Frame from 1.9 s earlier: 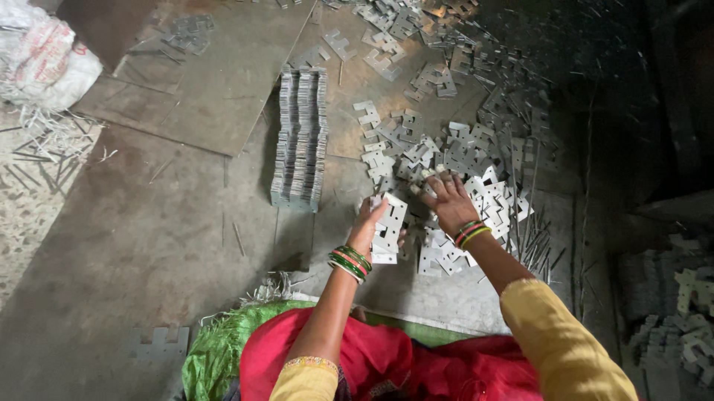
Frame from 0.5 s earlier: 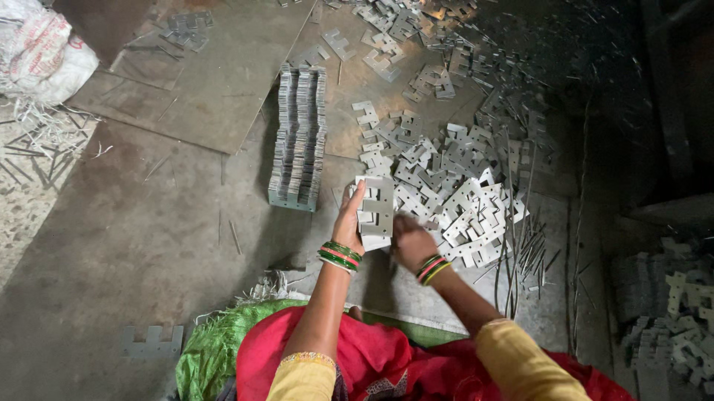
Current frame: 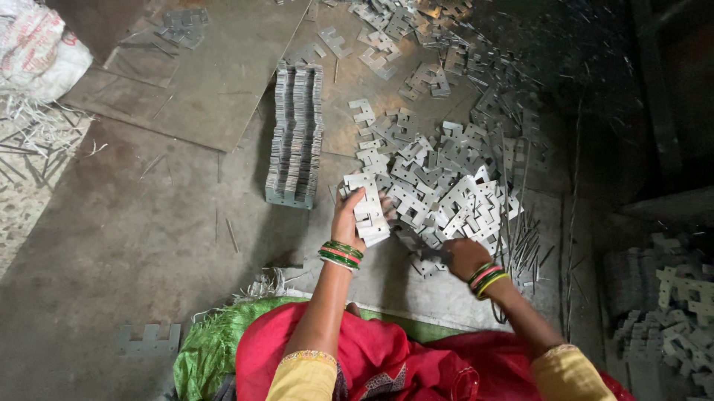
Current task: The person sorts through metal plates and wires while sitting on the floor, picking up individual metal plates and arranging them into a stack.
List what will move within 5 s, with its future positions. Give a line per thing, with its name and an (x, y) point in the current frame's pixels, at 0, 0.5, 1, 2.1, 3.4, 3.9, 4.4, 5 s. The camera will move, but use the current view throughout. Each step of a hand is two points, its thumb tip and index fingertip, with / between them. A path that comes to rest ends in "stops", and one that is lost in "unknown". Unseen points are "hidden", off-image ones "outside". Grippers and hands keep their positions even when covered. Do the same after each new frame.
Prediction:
stack of notched metal plates: (368, 209) (381, 225) (381, 220) (375, 222) (385, 231) (398, 243) stops
notched metal plate: (433, 254) (449, 228) hidden hidden hidden hidden hidden hidden
notched metal plate: hidden hidden hidden hidden (431, 263) (439, 263) (439, 237) hidden
left hand: (362, 190)/(360, 173) (371, 194)/(376, 194) (369, 193)/(389, 195) (354, 191)/(377, 197) (368, 197)/(395, 208) (389, 217)/(401, 218) (392, 219)/(395, 218) (384, 214)/(403, 221)
right hand: (453, 257)/(445, 249) (473, 240)/(459, 234) (407, 247)/(418, 231) (421, 206)/(422, 187) (440, 267)/(432, 253) (442, 291)/(436, 273) (453, 245)/(454, 237) (457, 258)/(461, 256)

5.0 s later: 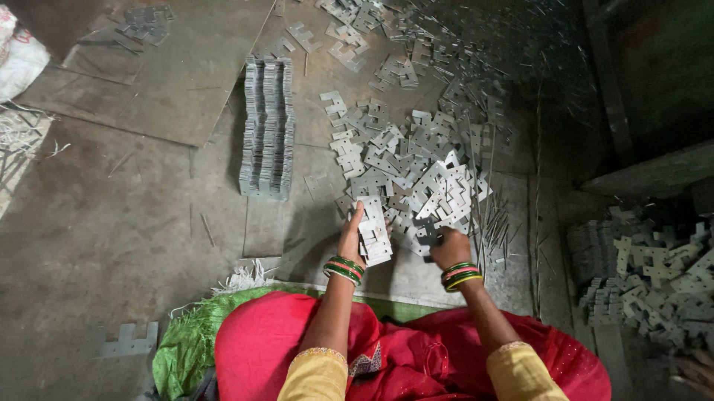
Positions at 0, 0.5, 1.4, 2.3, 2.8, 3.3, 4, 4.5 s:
notched metal plate: (427, 232) (408, 222) hidden hidden hidden hidden hidden hidden
left hand: (358, 204)/(377, 210) (353, 203)/(381, 208) (371, 208)/(378, 208) (372, 210)/(377, 207) (372, 205)/(385, 211) (380, 214)/(386, 212) stops
right hand: (432, 243)/(436, 241) (415, 233)/(414, 219) (451, 236)/(441, 225) (443, 240)/(449, 224) (446, 230)/(441, 208) (458, 229)/(452, 215) (451, 241)/(447, 226) (449, 222)/(445, 211)

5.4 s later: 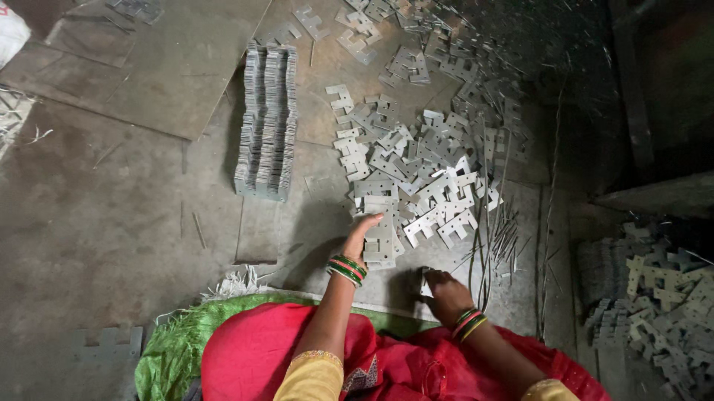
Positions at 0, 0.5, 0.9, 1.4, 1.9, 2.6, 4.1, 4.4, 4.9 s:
stack of notched metal plates: (380, 234) (378, 238) (377, 242) (380, 242) (411, 291) (398, 261) (414, 267) (419, 271) (411, 274)
notched metal plate: (426, 283) (422, 283) (425, 246) (381, 235) hidden hidden hidden hidden hidden
left hand: (379, 218)/(383, 217) (377, 220)/(382, 218) (380, 224)/(385, 225) (376, 218)/(391, 222) (394, 300)/(400, 282) (363, 223)/(389, 228) (406, 254)/(402, 239) (403, 287)/(410, 255) (396, 281)/(402, 262)
right hand: (426, 294)/(427, 272) (428, 288)/(434, 268) (442, 241)/(435, 232) (398, 214)/(383, 192) (402, 307)/(414, 266) (398, 278)/(427, 244) (408, 283)/(436, 254) (429, 285)/(448, 252) (484, 261)/(494, 259)

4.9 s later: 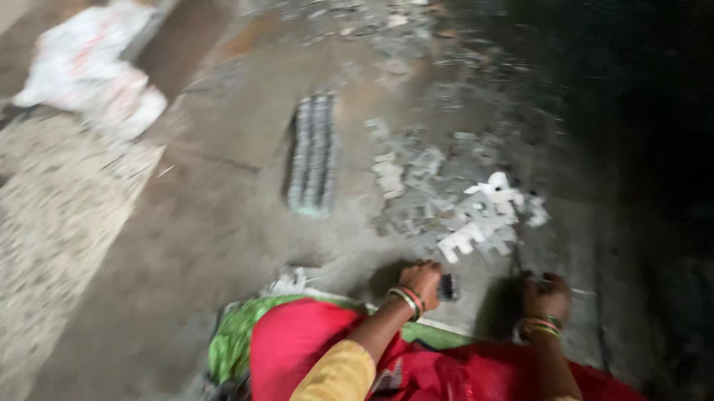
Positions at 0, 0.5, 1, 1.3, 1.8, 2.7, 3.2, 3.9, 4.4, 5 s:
stack of notched metal plates: (443, 286) (321, 227) (312, 221) stops
small stack of notched metal plates: hidden hidden hidden hidden hidden hidden (407, 267) (399, 247) (394, 236) (396, 237)
long bent wire loop: (530, 228) (553, 218) (478, 198) (427, 185) (501, 243) (528, 251) stops
left hand: (429, 293)/(435, 275) (320, 233)/(323, 222) (305, 226)/(310, 202) (365, 240)/(358, 210) (417, 296)/(398, 241) (393, 239)/(396, 224) (399, 263)/(398, 267) (403, 244)/(400, 244) (397, 232)/(393, 225) (388, 221)/(393, 220)
right hand: (530, 278)/(542, 277) (530, 274)/(544, 274) (480, 237)/(489, 224) (455, 222)/(456, 208) (541, 292)/(541, 278) (437, 247)/(434, 230) (460, 272)/(458, 254) (447, 269)/(444, 246) (438, 277)/(444, 257) (420, 258)/(440, 242)

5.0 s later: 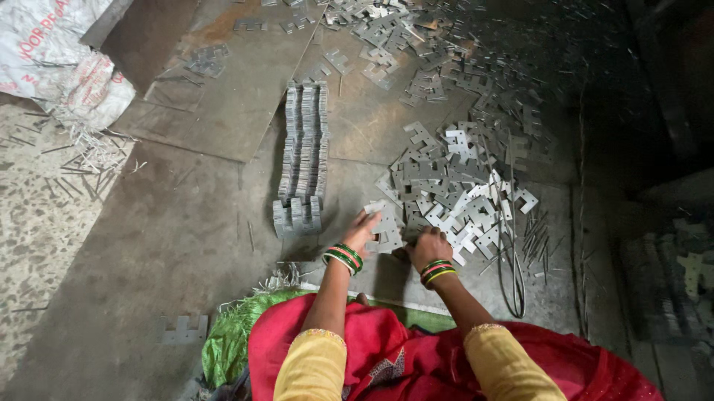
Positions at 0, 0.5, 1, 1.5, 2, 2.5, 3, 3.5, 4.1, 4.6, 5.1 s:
small stack of notched metal plates: (383, 227) (383, 227) (387, 224) (390, 233) (387, 230) (381, 224) (381, 231) (366, 219) (381, 225) (394, 235) (393, 236)
left hand: (375, 211)/(378, 210) (382, 215)/(381, 210) (381, 216)/(387, 213) (377, 212)/(400, 220) (375, 207)/(393, 212) (353, 200)/(391, 209) (357, 203)/(383, 215) (341, 200)/(369, 197) (359, 197)/(395, 211) (380, 207)/(404, 218) (372, 205)/(408, 219)
right hand: (407, 247)/(426, 231) (446, 236)/(452, 230) (447, 235)/(450, 216) (447, 229)/(460, 213) (458, 223)/(463, 216) (412, 256)/(430, 246) (419, 218)/(410, 198) (392, 232)/(401, 218) (450, 242)/(467, 234) (459, 239)/(460, 229) (449, 254)/(436, 242)

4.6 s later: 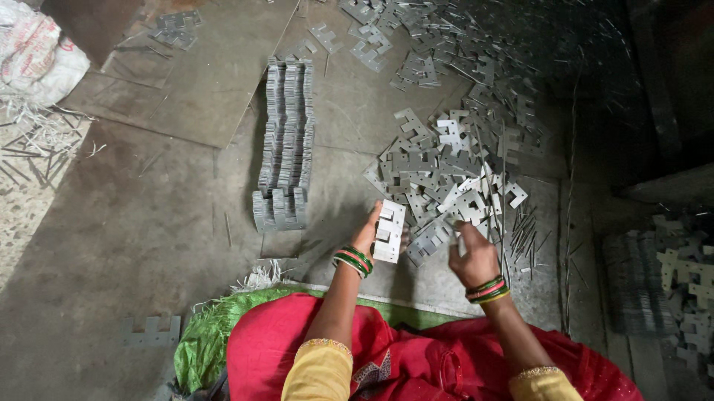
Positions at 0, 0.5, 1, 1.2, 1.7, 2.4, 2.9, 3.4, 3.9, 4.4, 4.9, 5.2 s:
small stack of notched metal plates: (388, 232) (388, 233) (386, 233) (388, 231) (390, 230) (388, 228) (392, 233) (373, 228) stops
notched metal plate: hidden (429, 237) (424, 236) (428, 239) (444, 238) hidden hidden hidden hidden hidden hidden hidden
left hand: (375, 203)/(399, 215) (368, 200)/(403, 215) (366, 200)/(403, 216) (368, 203)/(400, 210) (377, 203)/(393, 204) (372, 197)/(391, 193) (375, 200)/(400, 213) (352, 197)/(377, 204) (362, 196)/(372, 203) (361, 200)/(373, 207) (362, 201)/(376, 210) (369, 209)/(375, 205)
right hand: (456, 238)/(457, 228) (444, 252)/(430, 239) (445, 239)/(429, 229) (441, 250)/(430, 231) (458, 232)/(457, 222) (455, 252)/(456, 231) (441, 232)/(442, 216) (412, 192)/(400, 169) (431, 234)/(422, 210) (426, 228)/(422, 214) (411, 231)/(404, 209) (425, 230)/(426, 209)

